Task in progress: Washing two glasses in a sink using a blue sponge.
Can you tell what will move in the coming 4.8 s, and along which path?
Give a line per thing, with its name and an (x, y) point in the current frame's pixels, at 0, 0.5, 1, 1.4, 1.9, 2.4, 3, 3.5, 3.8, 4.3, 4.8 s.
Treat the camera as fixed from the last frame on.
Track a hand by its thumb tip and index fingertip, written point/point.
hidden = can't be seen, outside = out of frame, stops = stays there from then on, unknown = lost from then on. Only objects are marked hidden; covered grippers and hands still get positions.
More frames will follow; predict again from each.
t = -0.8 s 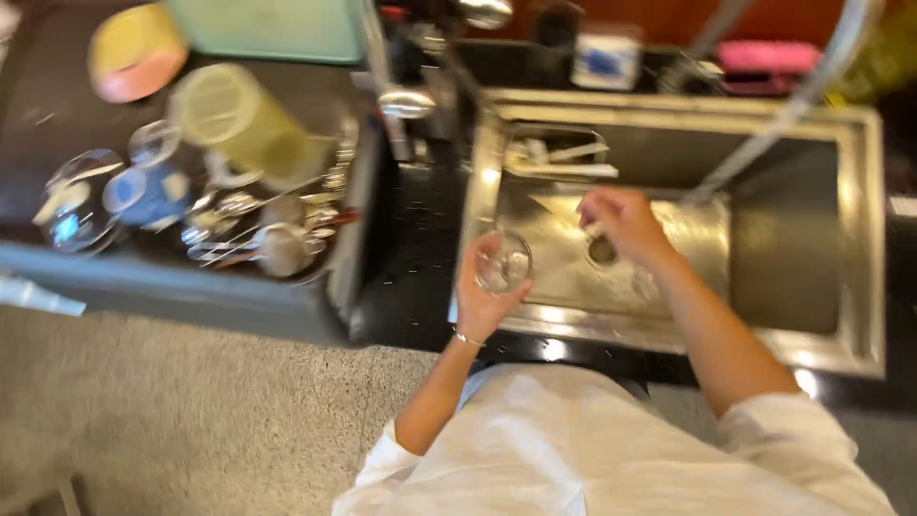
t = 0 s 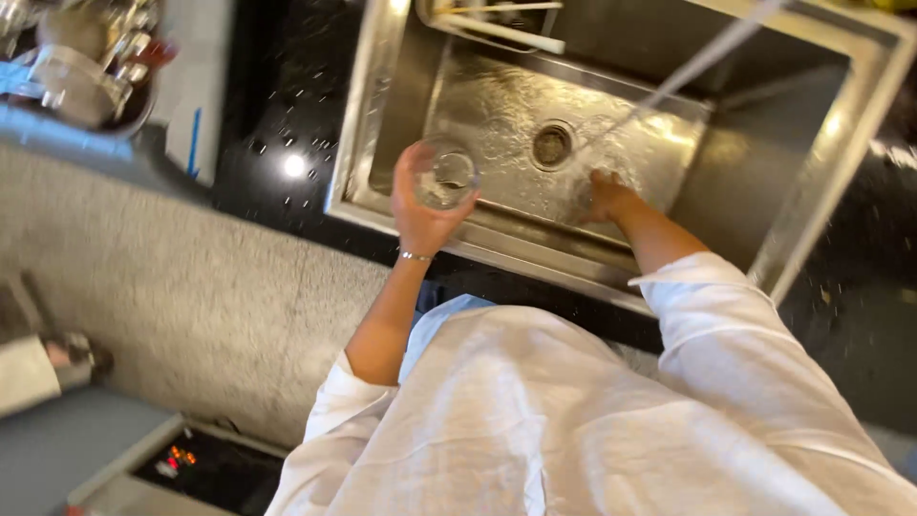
smooth clear glass: (443, 175) (434, 167) (437, 165) (443, 161) (444, 157) (450, 173) (660, 116) (617, 119) (549, 153) (504, 149) (489, 116)
short patterned glass: (590, 195) (559, 121) (582, 125) (591, 116) (566, 124) (576, 132) (663, 179) (667, 145) (670, 54) outside (622, 109)
left hand: (474, 190)/(416, 142) (466, 182)/(409, 136) (467, 177)/(414, 127) (471, 177)/(423, 127) (475, 176)/(425, 125) (478, 193)/(434, 140) (634, 150)/(685, 73) (634, 99)/(648, 70) (543, 113)/(553, 153) (494, 120)/(504, 142) (471, 97)/(503, 118)
right hand: (577, 219)/(592, 171) (546, 146)/(569, 95) (561, 142)/(588, 98) (613, 102)/(595, 107) (553, 116)/(564, 86) (563, 135)/(585, 91) (639, 182)/(678, 147) (641, 150)/(670, 109) (633, 79)/(650, 17) (670, 3)/outside (655, 90)/(610, 86)

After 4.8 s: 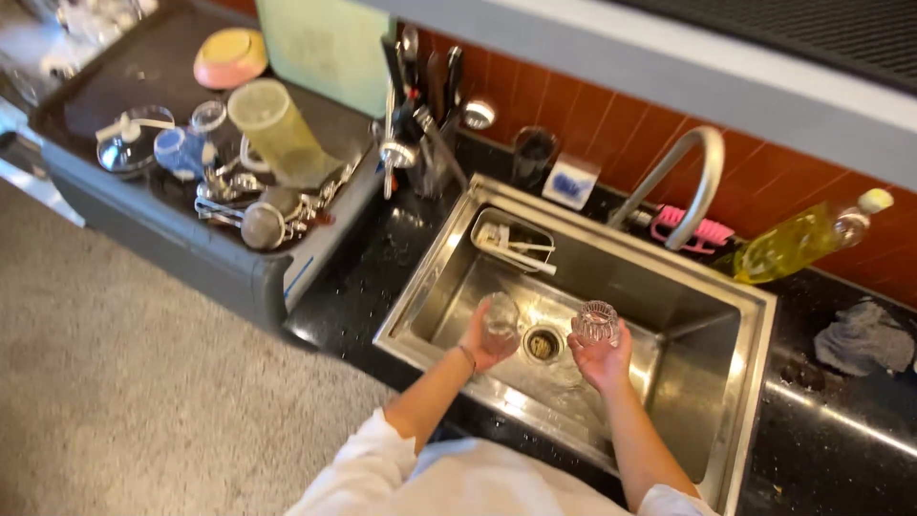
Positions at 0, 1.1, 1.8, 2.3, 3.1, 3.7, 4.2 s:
smooth clear glass: (499, 317) (498, 305) (519, 314) (513, 312) (173, 376) (29, 376) (24, 190)
short patterned glass: (598, 324) (622, 351) (643, 373) (629, 347) (395, 273) (174, 207) (107, 85)
left hand: (488, 301)/(509, 321) (481, 311)/(485, 295) (524, 320)/(517, 280) (525, 340)/(501, 297) (161, 417)/(170, 383) (27, 394)/(42, 380) (25, 206)/(6, 209)
right hand: (621, 317)/(589, 310) (641, 359)/(619, 336) (643, 380)/(658, 368) (617, 361)/(646, 336) (397, 297)/(398, 266) (173, 221)/(182, 200) (100, 92)/(126, 77)

